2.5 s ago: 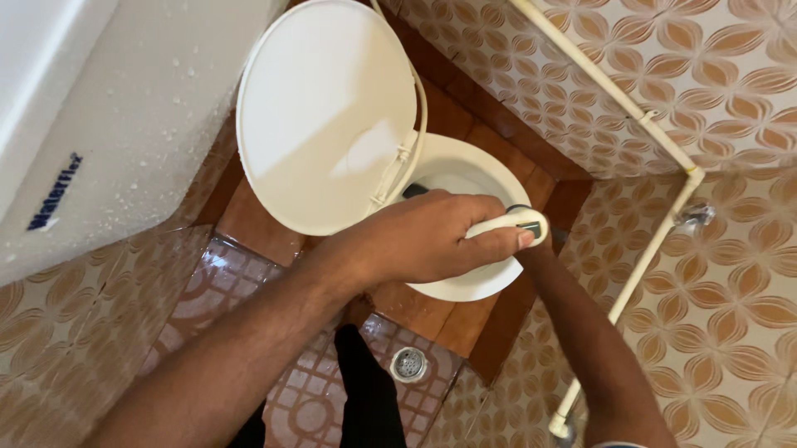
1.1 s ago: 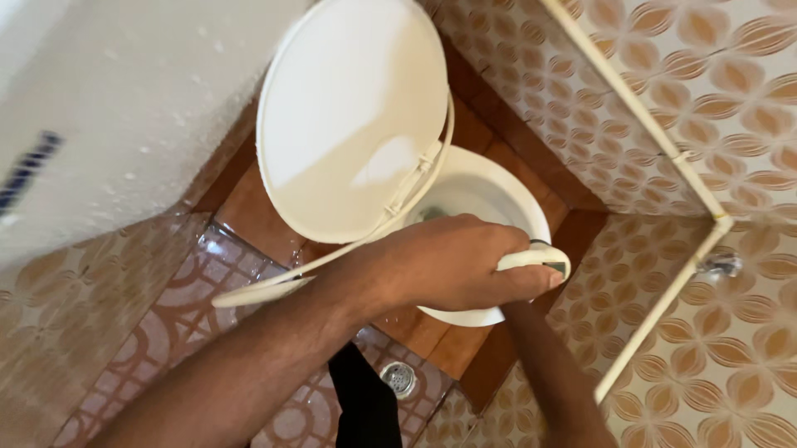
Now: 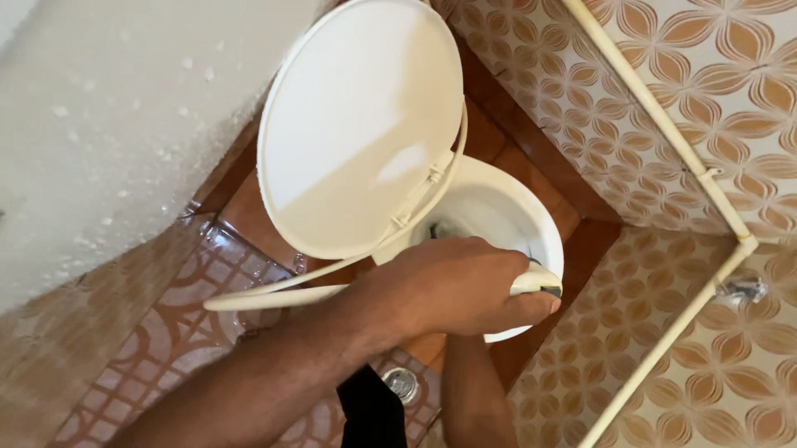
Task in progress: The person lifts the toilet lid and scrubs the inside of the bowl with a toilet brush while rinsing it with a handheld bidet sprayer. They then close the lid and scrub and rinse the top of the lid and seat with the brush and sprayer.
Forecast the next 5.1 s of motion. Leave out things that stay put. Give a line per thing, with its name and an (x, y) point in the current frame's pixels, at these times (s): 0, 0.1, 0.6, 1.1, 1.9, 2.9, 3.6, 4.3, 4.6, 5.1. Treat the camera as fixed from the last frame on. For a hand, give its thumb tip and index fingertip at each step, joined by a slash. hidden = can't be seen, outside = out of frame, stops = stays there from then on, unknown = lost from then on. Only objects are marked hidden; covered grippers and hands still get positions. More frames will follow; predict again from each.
white handheld bidet sprayer with hose: (530, 281) (531, 273) (559, 296) (546, 315) (520, 327) outside (489, 383) (520, 403) (511, 441) outside
black toilet brush: (435, 231) (429, 224) (451, 223) (430, 322) (417, 292) (440, 360) (480, 333) (513, 296) (501, 350) (544, 342)
left hand: (548, 302)/(519, 291) (555, 303)/(525, 291) (581, 329)/(544, 320) (576, 355)/(525, 330) (547, 372)/(489, 323) outside (486, 405)/(472, 400) (523, 416)/(501, 423) outside outside
right hand: (543, 274)/(518, 261) (545, 283)/(520, 268) (503, 266)/(489, 255) (432, 324)/(429, 312) (425, 328)/(427, 310) (435, 399)/(442, 390) (475, 378)/(472, 349) (525, 321)/(527, 312) (531, 382)/(527, 379) (565, 381)/(561, 375)

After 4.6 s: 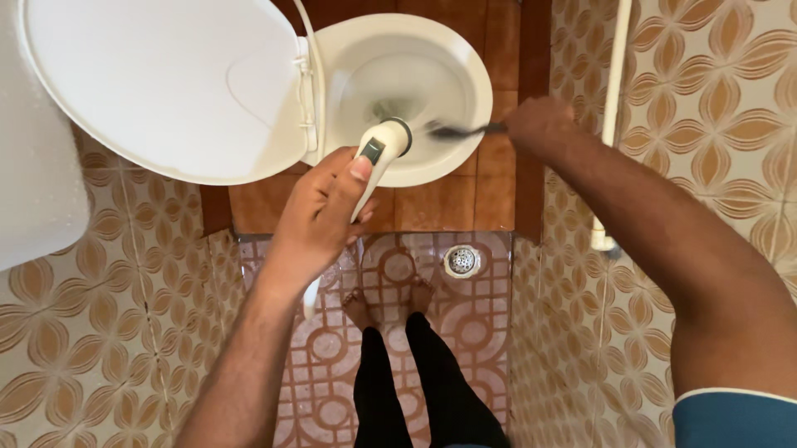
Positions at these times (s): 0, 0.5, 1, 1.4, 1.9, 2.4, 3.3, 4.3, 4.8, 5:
white handheld bidet sprayer with hose: (372, 154) (350, 218) (289, 299) (207, 383) outside outside outside hidden outside outside
black toilet brush: (477, 129) (489, 97) (437, 110) (308, 178) (380, 241) (492, 299) (488, 301) (467, 295) (438, 326) (423, 411)
left hand: (363, 165)/(390, 173) (347, 245)/(356, 211) (282, 331)/(303, 289) (204, 416)/(219, 367) outside outside outside unknown
right hand: (517, 131)/(518, 133) (530, 102)/(531, 102) (468, 133)/(466, 116) (358, 171)/(353, 159) (407, 222)/(400, 213) (485, 251)/(472, 244) (488, 236)/(472, 230) (471, 231)/(464, 209) (455, 243)/(444, 216) (436, 256)/(417, 243)

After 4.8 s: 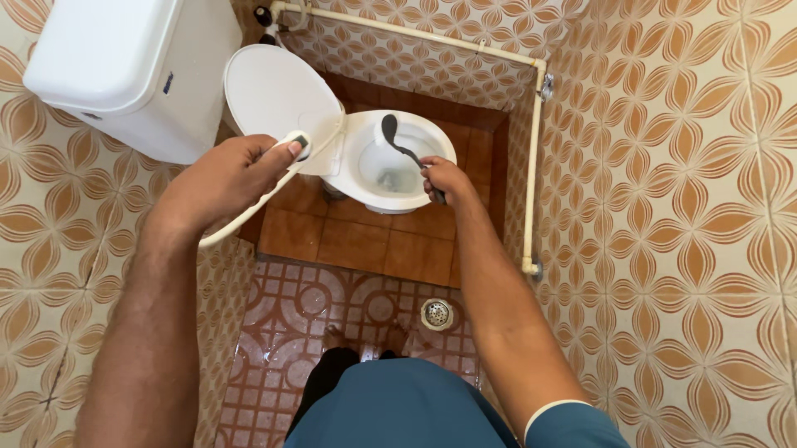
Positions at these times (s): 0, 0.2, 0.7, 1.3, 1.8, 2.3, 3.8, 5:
white handheld bidet sprayer with hose: (291, 148) (275, 133) (302, 49) outside outside outside (312, 159) (224, 175)
black toilet brush: (408, 153) (398, 151) (415, 92) outside outside outside outside hidden
left hand: (297, 147)/(284, 176) (281, 133)/(274, 167) (295, 41)/(302, 76) outside outside outside (215, 163)/(207, 157) (138, 227)/(136, 215)
right hand: (425, 171)/(421, 161) (413, 156)/(403, 154) (411, 54)/(420, 63) outside outside outside (314, 139)/(304, 157) (208, 145)/(213, 173)

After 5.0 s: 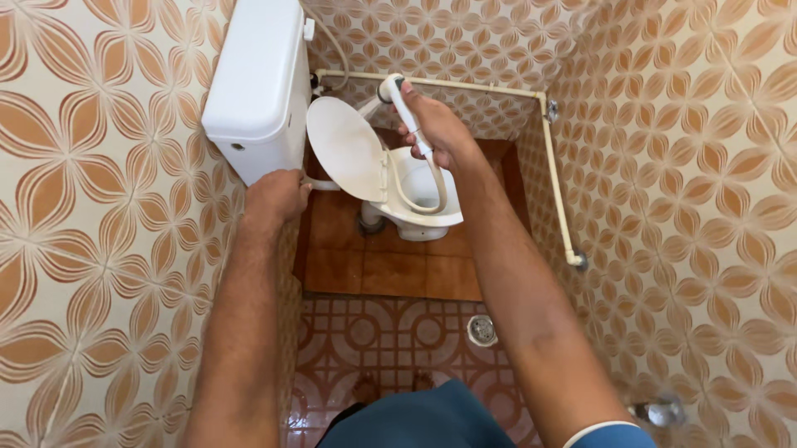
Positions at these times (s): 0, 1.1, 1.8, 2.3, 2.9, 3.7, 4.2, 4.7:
white handheld bidet sprayer with hose: (403, 109) (418, 147) (456, 163) (520, 160) (553, 171) (584, 113) (563, 82) (503, 73)
left hand: (309, 184)/(302, 180) (342, 178)/(334, 172) (350, 175)/(343, 170) (361, 172)/(353, 168) (372, 166)/(364, 162) (411, 145)/(400, 144) (414, 148)/(404, 145) (398, 147)/(388, 145)
right hand: (403, 83)/(390, 114) (414, 125)/(410, 150) (453, 144)/(444, 166) (522, 139)/(505, 161) (557, 150)/(543, 171) (592, 87)/(573, 108) (567, 56)/(550, 81) (507, 46)/(491, 75)

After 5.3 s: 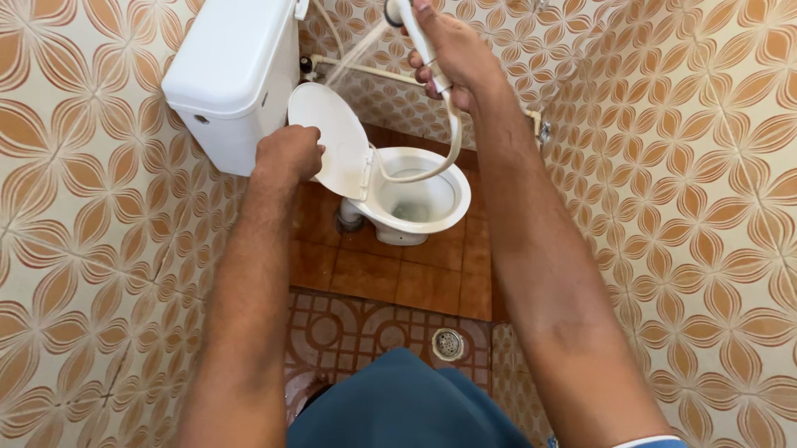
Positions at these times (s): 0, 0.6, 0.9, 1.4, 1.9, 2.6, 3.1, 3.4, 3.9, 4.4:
white handheld bidet sprayer with hose: (418, 36) (442, 97) (479, 103) (521, 149) (458, 86) (434, 73) (470, 68) (458, 64) (437, 43) (425, 89)
left hand: (321, 149)/(314, 147) (323, 149)/(316, 146) (342, 150)/(335, 146) (354, 151)/(346, 147) (334, 145)/(327, 143) (299, 150)/(302, 145) (307, 151)/(312, 144) (297, 152)/(302, 144) (288, 146)/(293, 139) (290, 147)/(297, 140)
right hand: outside/(404, 35) (441, 67)/(430, 96) (481, 78)/(466, 103) (520, 125)/(510, 150) (471, 57)/(449, 89) (443, 43)/(426, 79) (482, 42)/(458, 75) (464, 33)/(443, 65) (452, 7)/(425, 44) (430, 59)/(416, 93)

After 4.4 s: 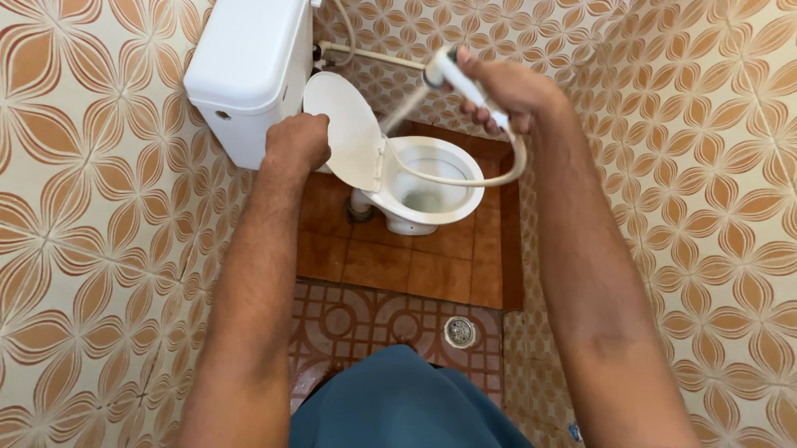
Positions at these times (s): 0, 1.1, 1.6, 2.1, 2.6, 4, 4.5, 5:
white handheld bidet sprayer with hose: (461, 82) (575, 171) (566, 109) (555, 90) (534, 103) outside outside outside
left hand: (313, 140)/(319, 133) (404, 169)/(399, 161) (412, 144)/(407, 137) unknown
right hand: (469, 51)/(451, 86) (582, 144)/(561, 165) (584, 83)/(554, 105) (560, 65)/(543, 89) (532, 88)/(521, 108) outside outside outside

